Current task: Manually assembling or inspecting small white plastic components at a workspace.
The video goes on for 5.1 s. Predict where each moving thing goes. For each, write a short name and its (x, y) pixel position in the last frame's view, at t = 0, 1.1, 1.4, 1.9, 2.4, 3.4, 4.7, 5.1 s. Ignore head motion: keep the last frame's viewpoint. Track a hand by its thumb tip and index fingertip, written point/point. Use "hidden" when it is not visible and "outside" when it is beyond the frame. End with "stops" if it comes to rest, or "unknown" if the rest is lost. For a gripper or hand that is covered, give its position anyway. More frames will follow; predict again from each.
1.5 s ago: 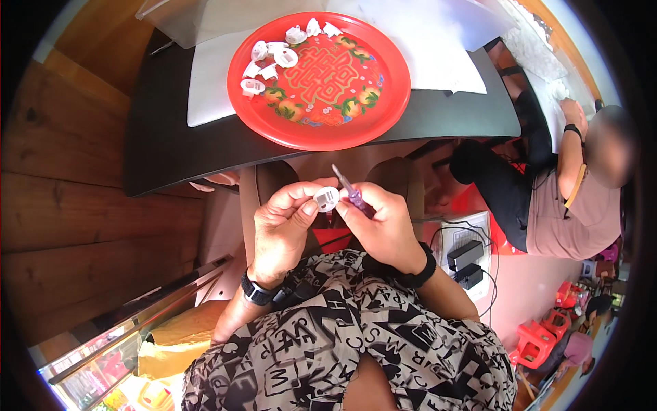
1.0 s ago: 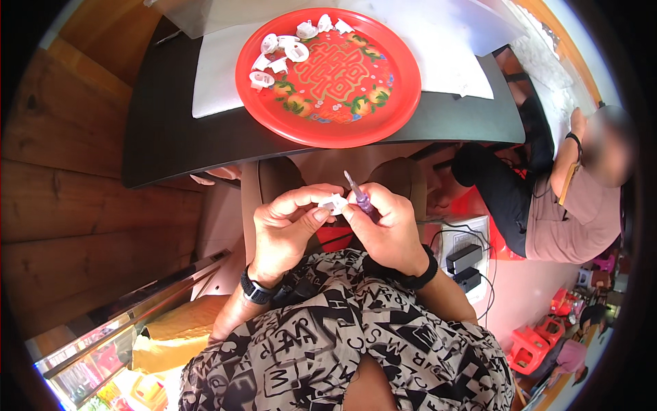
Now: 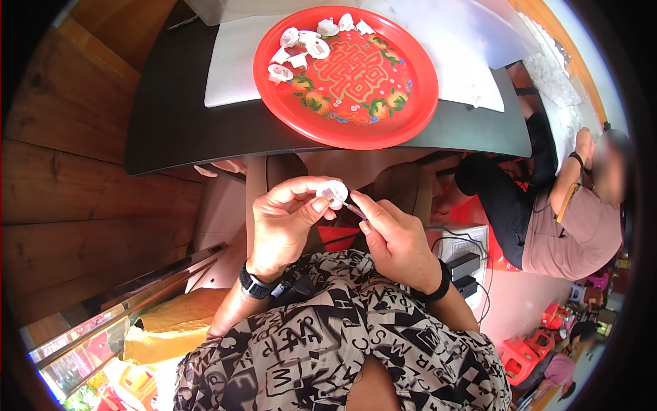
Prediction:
purple-handled craft knife: (362, 215) (358, 211) (358, 211) (363, 214) (359, 207) (356, 202) stops
right hand: (366, 226)/(357, 195) (369, 230)/(351, 189) (366, 228)/(348, 192) (374, 238)/(367, 199) (373, 236)/(365, 193) (372, 235)/(368, 196) (376, 230)/(370, 198) (379, 236)/(374, 200)

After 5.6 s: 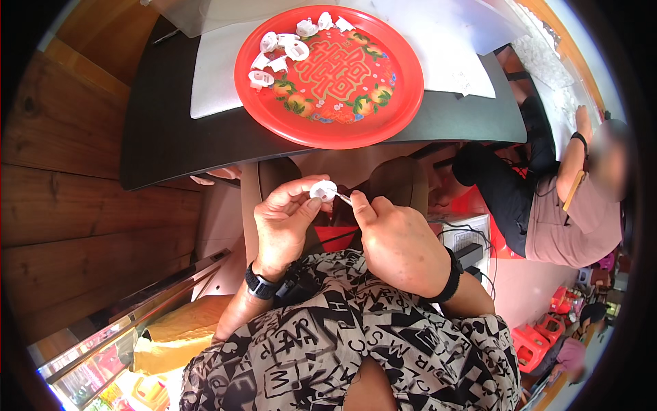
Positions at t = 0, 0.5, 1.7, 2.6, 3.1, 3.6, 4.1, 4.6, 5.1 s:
purple-handled craft knife: (349, 200) (347, 201) (349, 204) (335, 202) (333, 196) (345, 198) (337, 199) (335, 199) (347, 199)
right hand: (374, 236)/(360, 195) (371, 236)/(367, 204) (359, 226)/(352, 194) (354, 234)/(346, 198) (366, 216)/(346, 186) (377, 219)/(354, 189) (370, 219)/(350, 190) (372, 223)/(350, 188) (383, 225)/(360, 191)

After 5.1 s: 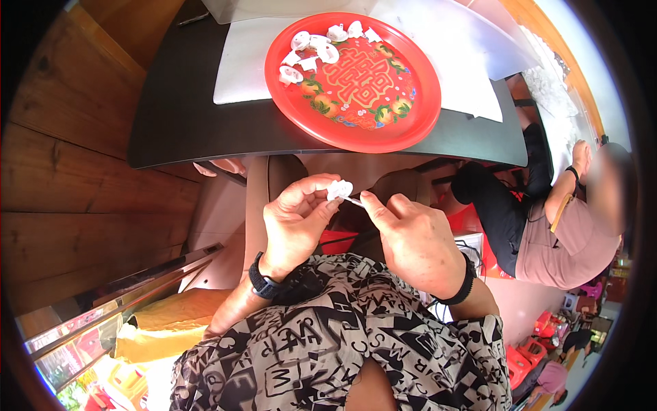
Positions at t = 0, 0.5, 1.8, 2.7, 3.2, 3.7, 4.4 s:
purple-handled craft knife: (359, 203) (353, 205) (409, 36) (345, 188) (375, 190) (370, 190) (363, 203)
small round white plastic component: (372, 35) (372, 35) (372, 35) (360, 165) (336, 196) (342, 202) (325, 194)
left hand: (336, 204)/(335, 180) (334, 208)/(335, 188) (323, 201)/(322, 180) (325, 198)/(336, 172) (326, 210)/(332, 190) (338, 215)/(341, 191) (322, 204)/(323, 184)
right hand: (390, 232)/(373, 196) (386, 226)/(373, 203) (410, 45)/(417, 44) (369, 191)/(373, 170) (362, 203)/(360, 192) (354, 206)/(356, 201) (365, 216)/(362, 191)

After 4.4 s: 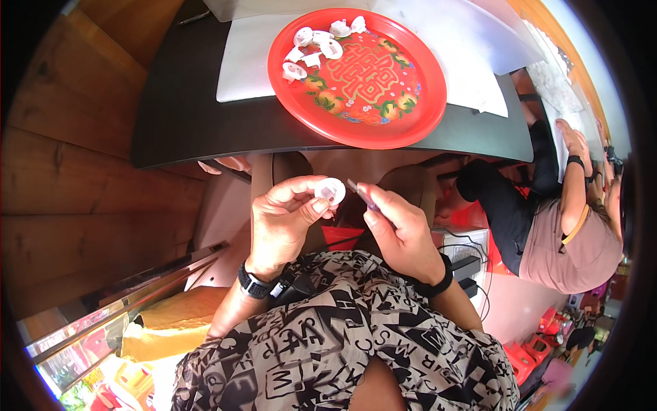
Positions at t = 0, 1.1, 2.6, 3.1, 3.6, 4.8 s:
purple-handled craft knife: (369, 200) (355, 213) (349, 204) (345, 200) (355, 207) (356, 205)
right hand: (371, 213)/(368, 188) (372, 230)/(348, 193) (375, 236)/(355, 195) (381, 228)/(359, 198) (363, 227)/(353, 198) (367, 227)/(360, 193)

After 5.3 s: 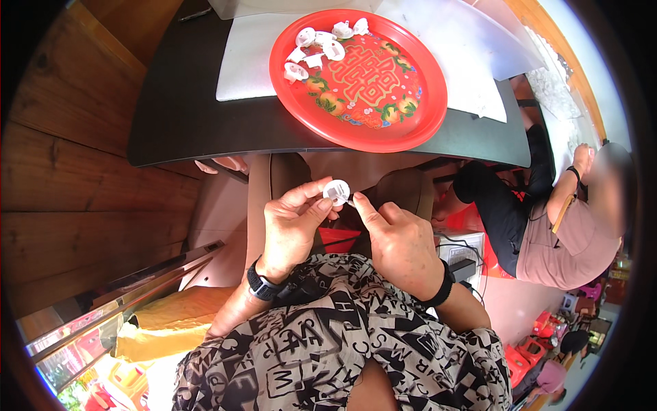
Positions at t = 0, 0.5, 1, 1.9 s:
small round white plastic component: (335, 193) (335, 197) (345, 210) (343, 201)
right hand: (379, 236)/(363, 195) (382, 233)/(362, 196) (383, 231)/(372, 206) (389, 226)/(361, 194)

